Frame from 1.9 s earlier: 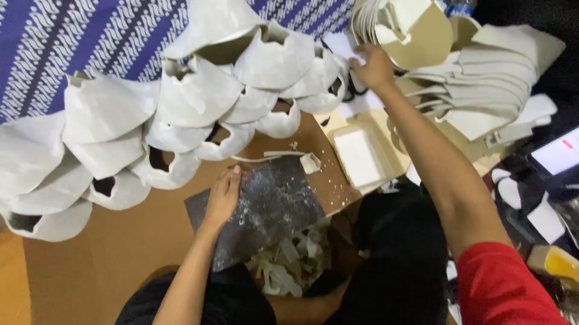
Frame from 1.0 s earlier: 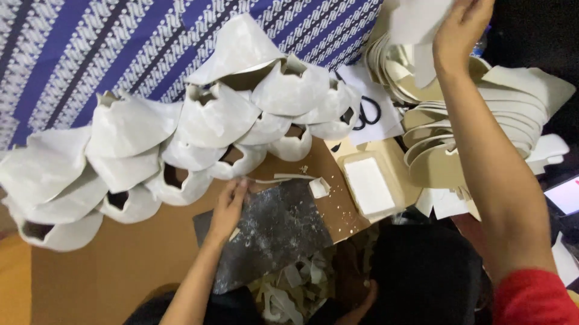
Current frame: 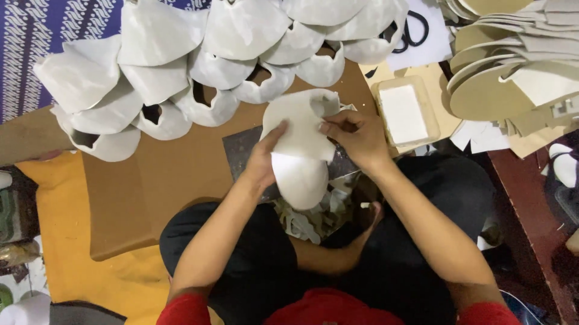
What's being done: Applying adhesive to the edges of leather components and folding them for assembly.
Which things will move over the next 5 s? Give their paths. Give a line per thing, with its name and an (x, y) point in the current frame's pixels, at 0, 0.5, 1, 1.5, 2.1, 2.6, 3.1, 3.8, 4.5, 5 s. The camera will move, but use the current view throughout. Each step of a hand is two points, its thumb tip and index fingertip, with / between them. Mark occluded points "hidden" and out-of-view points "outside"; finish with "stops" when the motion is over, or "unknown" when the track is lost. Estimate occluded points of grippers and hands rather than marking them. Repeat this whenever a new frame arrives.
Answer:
white leather shoe upper: (300, 144) (310, 152) (330, 135) (318, 109) (309, 96) (289, 90) (301, 112) (288, 102) (282, 100) (290, 107)
left hand: (293, 121)/(308, 120) (299, 136)/(305, 120) (327, 146)/(330, 142) (283, 90)/(304, 92) (292, 109)/(306, 95) (294, 119)/(300, 96) (289, 100)/(297, 99) (294, 111)/(273, 86) (281, 94)/(264, 80) (286, 95)/(282, 86)
right hand: (322, 125)/(327, 120) (338, 152)/(336, 154) (351, 114)/(347, 115) (338, 167)/(336, 154) (329, 150)/(341, 150) (334, 124)/(359, 92) (329, 114)/(322, 116) (323, 148)/(326, 143) (335, 142)/(327, 139) (331, 160)/(330, 158)

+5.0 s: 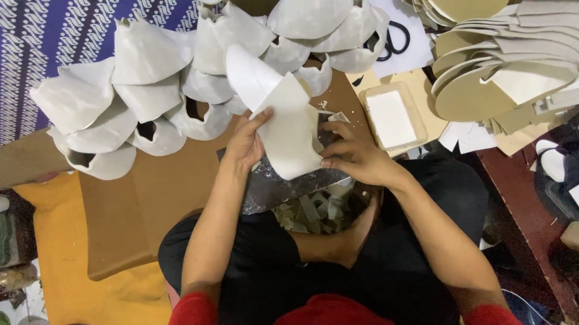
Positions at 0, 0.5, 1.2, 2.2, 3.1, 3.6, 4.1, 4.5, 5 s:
white leather shoe upper: (279, 116) (310, 133) (311, 127) (312, 141) (305, 148) (307, 151) (289, 157) (288, 146) (286, 144)
left hand: (275, 105)/(271, 97) (313, 127)/(283, 104) (309, 115)/(294, 114) (298, 112)/(299, 114) (302, 194)/(304, 178) (310, 128)/(283, 133) (284, 127)/(278, 138) (277, 121)/(254, 115) (313, 164)/(307, 138)
right hand: (322, 165)/(321, 163) (342, 114)/(338, 113) (335, 116)/(336, 113) (326, 140)/(336, 132) (319, 143)/(316, 154) (318, 146)/(323, 147) (307, 148)/(305, 152) (314, 145)/(312, 163) (329, 123)/(338, 133)

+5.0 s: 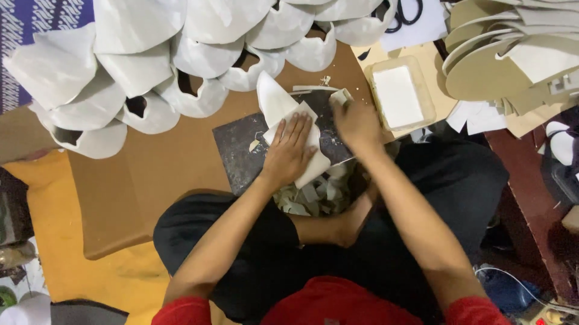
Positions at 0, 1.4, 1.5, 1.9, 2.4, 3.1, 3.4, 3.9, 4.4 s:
small folded glue applicator pad: (340, 97) (402, 65) (396, 78) (388, 82) (277, 130) (289, 145) (294, 152) (302, 162) hidden
left hand: (317, 147)/(312, 118) (302, 174)/(293, 142) (302, 174)/(293, 141) (302, 175)/(283, 149) (301, 181)/(278, 149) stops
right hand: (335, 102)/(344, 113) (400, 70)/(407, 62) (392, 83)/(399, 72) (384, 83)/(394, 79) (277, 130)/(279, 123) (297, 142)/(299, 137) (302, 140)/(306, 134) (305, 167)/(306, 163) (312, 138)/(313, 135)

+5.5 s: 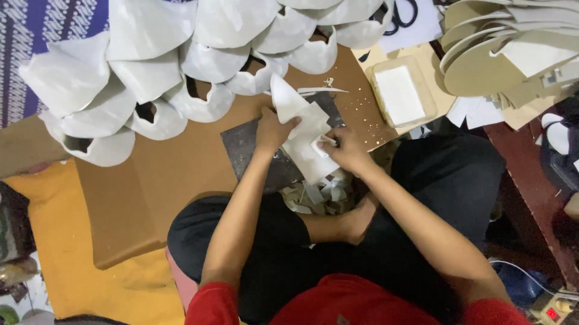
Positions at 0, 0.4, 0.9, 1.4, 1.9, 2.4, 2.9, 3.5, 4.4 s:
white leather shoe upper: (304, 128) (304, 133) (296, 102) (313, 101) (315, 99) (312, 105) (307, 101) (290, 113) (270, 126)
small folded glue applicator pad: (323, 144) (326, 126) (315, 90) (315, 132) (306, 138) (316, 104) (325, 69) (330, 115) hidden
left hand: (300, 116)/(274, 112) (293, 111)/(288, 114) (285, 111)/(278, 121) (287, 103)/(299, 104) (290, 104)/(300, 104) (302, 115)/(300, 102) (304, 116)/(298, 96) (267, 107)/(246, 96) (305, 149)/(303, 123)
right hand: (323, 143)/(326, 138) (327, 126)/(324, 118) (317, 96)/(316, 90) (324, 131)/(320, 132) (312, 135)/(310, 138) (339, 123)/(330, 124) (329, 71)/(329, 62) (334, 119)/(334, 118) (311, 105)/(309, 107)

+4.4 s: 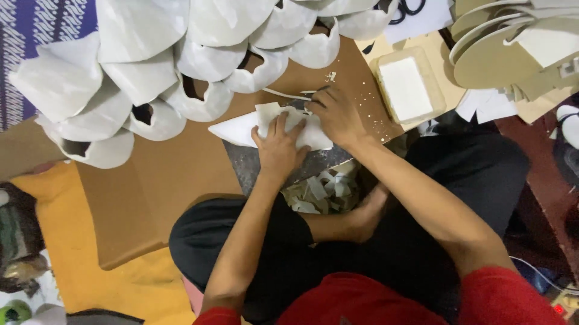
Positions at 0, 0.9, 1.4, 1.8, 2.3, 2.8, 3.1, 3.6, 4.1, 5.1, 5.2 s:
white leather shoe upper: (270, 126) (271, 127) (272, 125) (274, 128) (266, 132) (304, 140) (292, 139) (282, 123) (272, 117) (318, 112) (320, 107)
small folded glue applicator pad: hidden (316, 113) (328, 116) (339, 119) (356, 123) (343, 134) (334, 140) (368, 92) (365, 92) (362, 103) (356, 107)
left hand: (306, 149)/(304, 123) (305, 149)/(307, 127) (300, 146)/(292, 122) (304, 151)/(301, 119) (320, 155)/(312, 114) (306, 182)/(311, 95) (278, 157)/(287, 94) (241, 112)/(266, 89) (222, 95)/(253, 77) (248, 79)/(266, 87) (249, 80)/(274, 83)
right hand: (311, 104)/(310, 106) (322, 113)/(319, 111) (321, 147)/(317, 149) (332, 127)/(326, 128) (352, 123)/(352, 119) (345, 137)/(336, 129) (342, 144)/(328, 134) (368, 101)/(369, 85) (369, 95)/(375, 79) (363, 108)/(360, 88) (355, 115)/(349, 96)

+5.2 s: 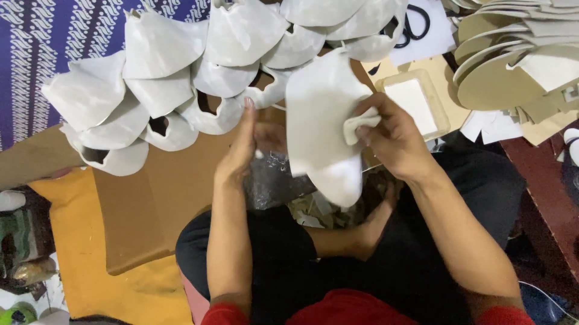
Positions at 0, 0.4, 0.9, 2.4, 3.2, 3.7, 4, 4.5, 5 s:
white leather shoe upper: (326, 125) (295, 113) (268, 113) (301, 115) (302, 113) (299, 109) (308, 131) (304, 122) (307, 129)
small folded glue applicator pad: (360, 125) (344, 151) (420, 87) (346, 95) hidden hidden (338, 116) hidden hidden
left hand: (261, 97)/(283, 100) (249, 99)/(268, 81) (270, 119)/(274, 100) (301, 123)/(303, 100) (267, 110)/(295, 89) (270, 115)/(300, 96) (279, 125)/(302, 104) (286, 113)/(323, 98) (279, 120)/(313, 106)
right hand: (359, 133)/(354, 115) (358, 155)/(344, 149) (412, 89)/(420, 80) (347, 104)/(345, 87) (337, 142)/(328, 131) (315, 150)/(310, 141) (336, 118)/(335, 109) (321, 142)/(313, 141) (340, 124)/(333, 106)

